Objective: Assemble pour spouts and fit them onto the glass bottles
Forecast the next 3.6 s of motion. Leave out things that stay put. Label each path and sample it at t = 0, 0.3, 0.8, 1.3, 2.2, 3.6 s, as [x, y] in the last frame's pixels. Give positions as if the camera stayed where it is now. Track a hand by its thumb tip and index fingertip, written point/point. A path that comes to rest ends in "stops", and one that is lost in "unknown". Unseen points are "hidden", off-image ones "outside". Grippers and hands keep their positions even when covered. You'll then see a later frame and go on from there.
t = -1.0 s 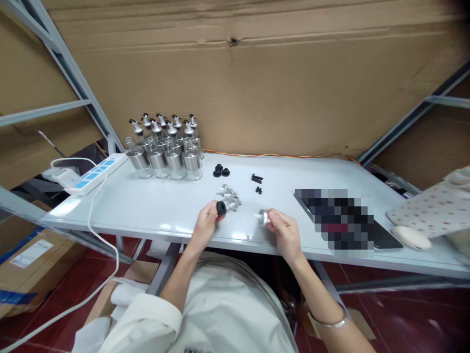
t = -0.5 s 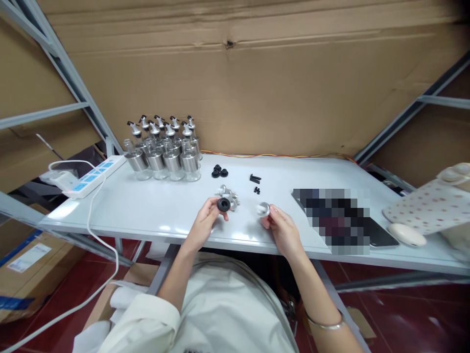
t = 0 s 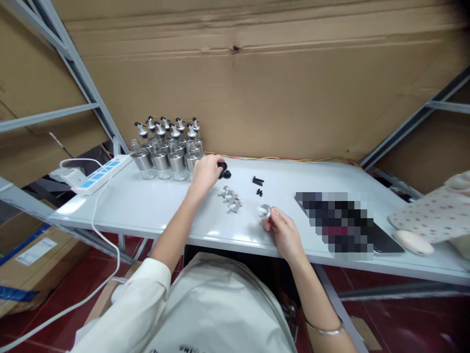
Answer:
black round stopper cap: [222, 166] [233, 161] [230, 164] [228, 168] stops
silver metal pour spout: [264, 212] [264, 212] [261, 213] [260, 212] [247, 217] [235, 205]
left hand: [219, 168]/[223, 163] [229, 162]/[233, 159] [227, 169]/[230, 167] [224, 169]/[229, 168] [242, 203]/[244, 194] [231, 206]/[233, 185]
right hand: [270, 209]/[269, 226] [269, 209]/[268, 227] [268, 209]/[268, 227] [267, 209]/[268, 227] [251, 214]/[253, 216] [244, 212]/[250, 198]

